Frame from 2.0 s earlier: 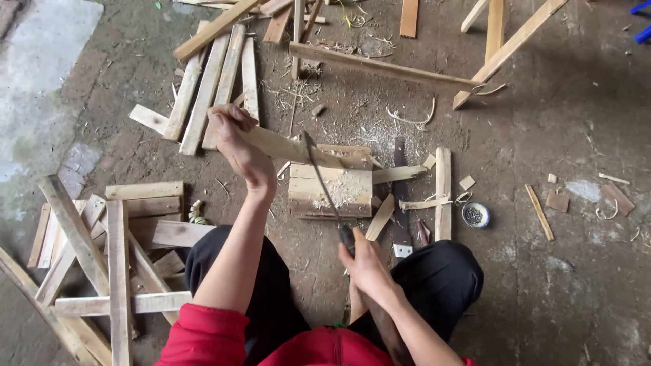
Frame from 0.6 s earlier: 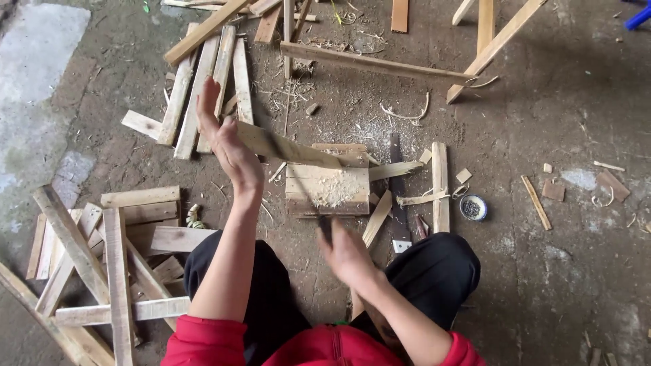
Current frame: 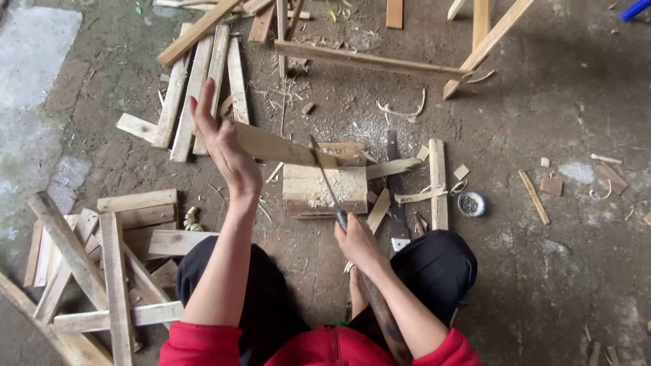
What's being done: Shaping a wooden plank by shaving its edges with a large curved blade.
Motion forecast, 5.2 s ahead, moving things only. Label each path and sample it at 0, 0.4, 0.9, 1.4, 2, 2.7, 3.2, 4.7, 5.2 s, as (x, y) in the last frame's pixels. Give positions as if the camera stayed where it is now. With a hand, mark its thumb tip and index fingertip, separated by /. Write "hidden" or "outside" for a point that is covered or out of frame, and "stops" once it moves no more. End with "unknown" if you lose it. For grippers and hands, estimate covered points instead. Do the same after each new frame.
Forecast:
pale wooden plank: (277, 148) (282, 149) (287, 132) (272, 133) (265, 141) (273, 143) (275, 140) (284, 136) (275, 138)
large curved blade with wooden handle: (345, 226) (342, 229) (353, 220) (333, 229) (334, 225) (338, 207) (356, 199) (339, 222) (339, 229)
left hand: (225, 119)/(207, 77) (237, 115)/(246, 87) (241, 87)/(255, 83) (208, 63)/(239, 92) (185, 90)/(222, 107) (197, 90)/(232, 112) (205, 88)/(240, 110) (269, 70)/(246, 28) (246, 83)/(218, 36)
right hand: (333, 228)/(340, 231) (328, 231)/(339, 240) (343, 221)/(340, 222) (321, 230)/(326, 240) (322, 223)/(327, 236) (326, 204)/(325, 221) (341, 195)/(342, 214) (325, 224)/(331, 233) (329, 232)/(332, 243)

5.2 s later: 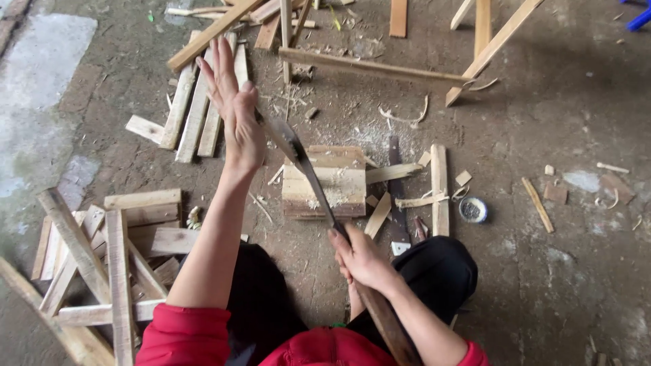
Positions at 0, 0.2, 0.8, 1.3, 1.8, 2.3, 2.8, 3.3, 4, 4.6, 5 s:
pale wooden plank: (278, 140) (279, 144) (272, 145) (270, 148) (272, 152) (275, 155) (281, 155) (282, 160) (277, 158) (270, 154) (271, 156)
large curved blade with wooden handle: (341, 232) (365, 213) (340, 235) (342, 237) (345, 236) (343, 235) (347, 229) (347, 231) (372, 217) (340, 235) (340, 231)
left hand: (249, 86)/(224, 41) (241, 89)/(217, 42) (240, 92)/(203, 49) (244, 101)/(205, 51) (251, 102)/(214, 52) (248, 105)/(216, 59) (259, 105)/(224, 55) (257, 108)/(217, 63) (248, 113)/(207, 68) (240, 117)/(205, 67) (237, 115)/(200, 68)
right hand: (331, 234)/(333, 246) (355, 220)/(351, 230) (333, 241)/(332, 249) (331, 244)/(339, 255) (335, 243)/(340, 255) (336, 244)/(336, 250) (338, 237)/(336, 245) (337, 240)/(335, 249) (349, 237)/(358, 249) (331, 240)/(338, 245) (328, 236)/(336, 246)

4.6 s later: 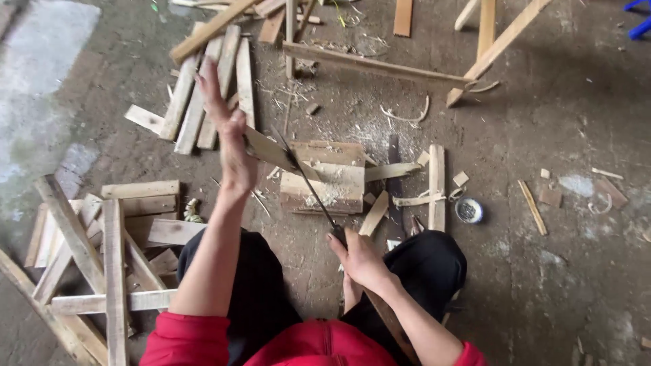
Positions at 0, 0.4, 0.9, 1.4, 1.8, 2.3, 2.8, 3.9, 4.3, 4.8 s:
pale wooden plank: (273, 153) (274, 155) (271, 156) (270, 155) (277, 157) (280, 155) (281, 155) (263, 170) (260, 172) (278, 160)
large curved blade with wooden handle: (340, 236) (340, 231) (337, 239) (337, 235) (361, 221) (363, 221) (352, 225) (328, 253) (332, 254) (364, 232)
left hand: (245, 115)/(211, 64) (241, 114)/(207, 65) (258, 115)/(216, 66) (245, 122)/(223, 68) (252, 117)/(215, 67) (257, 111)/(220, 61) (257, 111)/(211, 61) (200, 136)/(215, 143) (210, 142)/(224, 145) (252, 132)/(181, 91)
right hand: (331, 241)/(337, 246) (328, 236)/(335, 247) (328, 247)/(328, 250) (325, 239)/(333, 253) (349, 229)/(347, 244) (350, 229)/(351, 248) (338, 233)/(343, 249) (323, 259)/(329, 254) (323, 259)/(327, 267) (349, 242)/(349, 245)

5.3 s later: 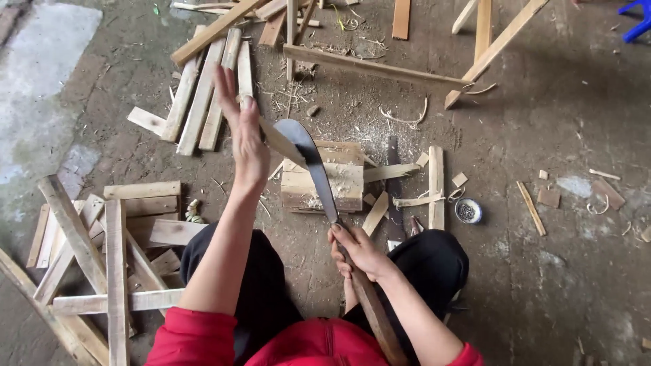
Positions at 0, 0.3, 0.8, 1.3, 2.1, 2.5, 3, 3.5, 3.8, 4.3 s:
large curved blade with wooden handle: (340, 229) (375, 215) (348, 224) (358, 235) (363, 213) (345, 221) (347, 223) (345, 228) (383, 208) (372, 215)
left hand: (253, 100)/(219, 64) (264, 97)/(219, 65) (261, 99)/(227, 65) (256, 95)/(212, 60) (248, 88)/(219, 54) (253, 87)/(221, 52) (262, 88)/(226, 52) (257, 92)/(221, 58) (254, 91)/(219, 58) (244, 96)/(216, 65)
right hand: (335, 228)/(330, 243) (362, 219)/(358, 220) (339, 222)/(337, 235) (349, 236)/(355, 248) (353, 219)/(349, 233) (332, 222)/(337, 236) (338, 225)/(343, 238) (335, 230)/(342, 241) (370, 213)/(365, 223) (372, 213)/(364, 232)

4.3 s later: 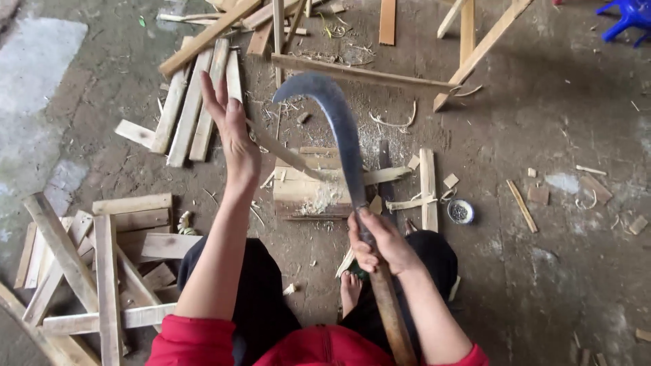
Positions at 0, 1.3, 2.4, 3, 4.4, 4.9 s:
pale wooden plank: (280, 151) (277, 155) (369, 112) (273, 120) (244, 146) (244, 144)
large curved blade with wooden handle: (364, 217) (388, 223) (375, 164) (379, 205) (344, 197) (356, 189)
left hand: (234, 103)/(205, 73) (131, 131)/(173, 111) (355, 173)/(351, 132) (278, 102)/(264, 78) (165, 110)/(205, 118) (168, 108)/(206, 117)
right hand: (363, 215)/(356, 234) (380, 226)/(362, 221) (363, 175)/(363, 143) (364, 211)/(359, 192) (333, 199)/(328, 211) (341, 185)/(340, 203)

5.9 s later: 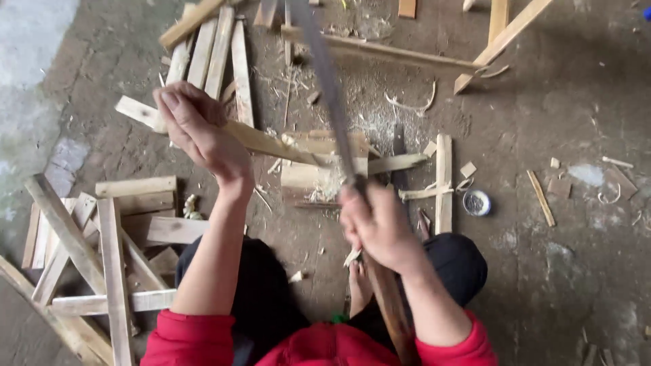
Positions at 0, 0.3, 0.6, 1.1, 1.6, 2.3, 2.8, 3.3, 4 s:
pale wooden plank: (254, 139) (248, 140) (246, 144) (252, 146) (258, 145) (260, 147) (264, 142) (255, 148) (267, 145)
large curved blade with wooden handle: (357, 187) (322, 218) (368, 186) (366, 184) (357, 196) (330, 215) (337, 205) (377, 195) (337, 222)
left hand: (164, 96)/(201, 104) (155, 100)/(197, 108) (157, 111)/(194, 106) (167, 111)/(204, 114) (180, 111)/(215, 107) (181, 110)/(217, 102) (182, 107)/(218, 99) (174, 112)/(208, 99) (189, 107)/(226, 102)
right hand: (346, 183)/(344, 211) (308, 210)/(316, 228) (352, 181)/(341, 196) (353, 178)/(350, 206) (342, 191)/(341, 213) (319, 209)/(326, 226) (323, 202)/(327, 218) (363, 192)/(358, 212) (324, 222)/(335, 234)

